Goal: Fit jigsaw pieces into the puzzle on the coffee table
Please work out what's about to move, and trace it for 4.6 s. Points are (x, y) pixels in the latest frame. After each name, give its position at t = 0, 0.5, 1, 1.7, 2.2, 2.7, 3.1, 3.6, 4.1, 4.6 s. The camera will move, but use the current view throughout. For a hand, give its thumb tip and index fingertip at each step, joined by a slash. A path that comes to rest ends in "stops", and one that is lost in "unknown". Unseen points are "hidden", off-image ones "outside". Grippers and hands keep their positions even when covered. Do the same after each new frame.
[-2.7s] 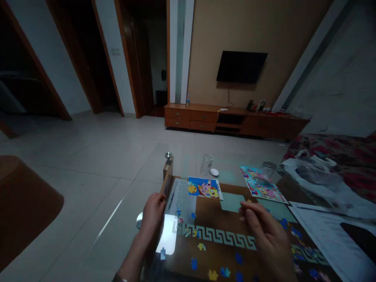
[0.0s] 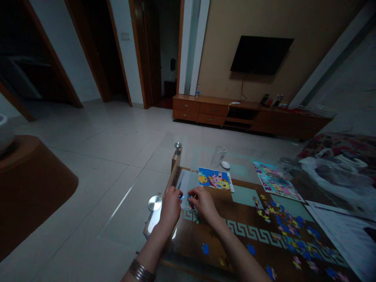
blue jigsaw piece: (190, 197) (188, 199) (188, 199) (188, 199) (206, 204) stops
dark blue jigsaw piece: (251, 266) (251, 266) (251, 266) (251, 266) (251, 266) (251, 266) (251, 266) (251, 266) (243, 257) (254, 252)
light blue patterned jigsaw piece: (181, 197) (183, 199) (184, 199) (183, 197) (188, 200) stops
left hand: (177, 200)/(183, 196) (180, 198)/(185, 198) (182, 198)/(184, 198) (178, 198)/(184, 197) (181, 200)/(184, 199) (178, 209)/(180, 209) (178, 216)/(176, 217) (195, 231)/(197, 228) (207, 242)/(210, 226) (213, 243)/(216, 231)
right hand: (191, 199)/(188, 195) (192, 201)/(188, 198) (191, 200)/(187, 198) (192, 200)/(188, 198) (210, 193)/(206, 191) (209, 207)/(206, 205) (223, 208)/(219, 208) (269, 251)/(266, 249) (247, 254)/(252, 249) (251, 224)/(250, 227)

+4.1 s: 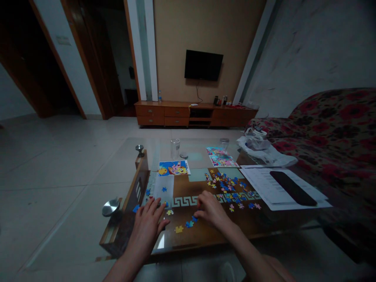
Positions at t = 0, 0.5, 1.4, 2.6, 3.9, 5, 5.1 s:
dark blue jigsaw piece: (194, 219) (201, 211) (198, 195) (192, 189) stops
left hand: (163, 218)/(166, 205) (169, 217)/(172, 207) (175, 219)/(176, 207) stops
right hand: (196, 214)/(199, 208) (198, 191)/(198, 194) (202, 199)/(195, 197) (195, 191)/(192, 189) (200, 189)/(195, 186) (196, 190)/(192, 188) (195, 191)/(192, 188)

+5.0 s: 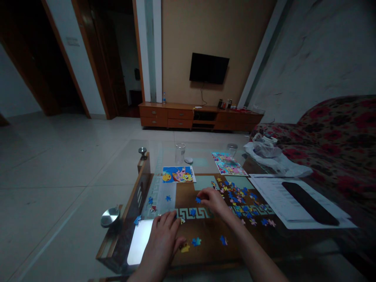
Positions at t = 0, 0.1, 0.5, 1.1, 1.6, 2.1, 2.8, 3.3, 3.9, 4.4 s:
dark blue jigsaw piece: (199, 201) (198, 201) (197, 198) (206, 204) stops
left hand: (180, 236)/(182, 222) (180, 236)/(182, 222) (181, 237)/(182, 222) (180, 236)/(182, 222) (179, 236)/(182, 221) (180, 233)/(183, 224) (171, 222)/(173, 225) (163, 213)/(164, 216) (153, 205)/(157, 203) (147, 201)/(152, 197)
right hand: (203, 201)/(198, 198) (202, 201)/(198, 198) (201, 199)/(198, 198) (204, 200)/(199, 200) (212, 205)/(208, 205) (207, 208)/(205, 206) (209, 209)/(202, 209) (198, 210)/(195, 210) (176, 203)/(172, 198) (169, 198)/(170, 194)

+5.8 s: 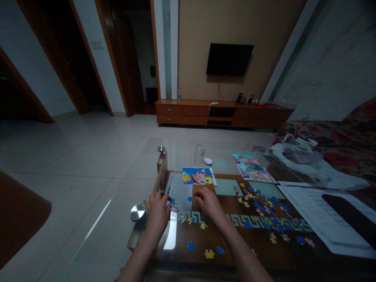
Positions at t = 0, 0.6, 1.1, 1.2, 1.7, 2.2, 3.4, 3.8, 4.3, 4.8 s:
right hand: (198, 197)/(194, 196) (198, 198)/(194, 196) (198, 197)/(194, 197) (198, 197)/(194, 197) (196, 200)/(187, 196) (192, 203)/(187, 196) (193, 202)/(187, 197) (195, 203)/(192, 201) stops

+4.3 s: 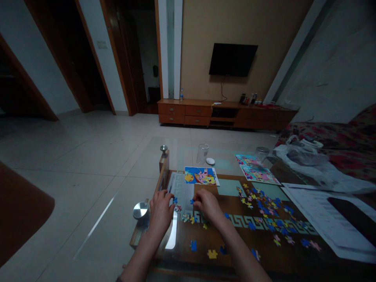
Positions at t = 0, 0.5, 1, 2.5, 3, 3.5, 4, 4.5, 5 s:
blue jigsaw piece: (192, 202) (192, 202) (190, 203) (189, 202) (188, 202) (184, 201) (179, 201) (185, 199) (188, 197)
right hand: (197, 203)/(195, 202) (196, 203)/(193, 202) (194, 204)/(192, 203) (192, 203)/(188, 199) (192, 205)/(190, 200) (189, 202)/(184, 198) (183, 202)/(180, 198) (186, 201)/(186, 197) (194, 219)/(190, 219)

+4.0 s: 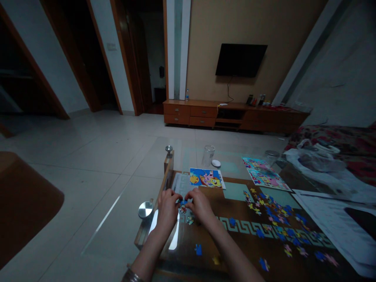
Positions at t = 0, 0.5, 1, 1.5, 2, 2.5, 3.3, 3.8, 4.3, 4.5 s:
blue jigsaw piece: (184, 203) (190, 201) (194, 199) (194, 199) (194, 199) hidden hidden hidden hidden hidden
blue jigsaw edge piece: (199, 250) (199, 250) (199, 250) (199, 250) (194, 206) (191, 200) (193, 194) (196, 196) (198, 199) (197, 198)
left hand: (178, 204)/(182, 201) (177, 204)/(181, 201) (173, 202)/(177, 198) (174, 204)/(177, 200) (177, 204)/(180, 200) (178, 204)/(181, 200) (175, 203)/(180, 199) (177, 203)/(179, 200) (200, 214)/(200, 204) (198, 214)/(199, 203)
right hand: (189, 204)/(186, 200) (192, 203)/(192, 199) (200, 222)/(196, 222) (205, 251)/(197, 250) (196, 208)/(194, 207) (192, 199)/(189, 198) (194, 192)/(191, 192) (198, 194)/(195, 195) (201, 196)/(198, 197) (201, 196)/(198, 197)

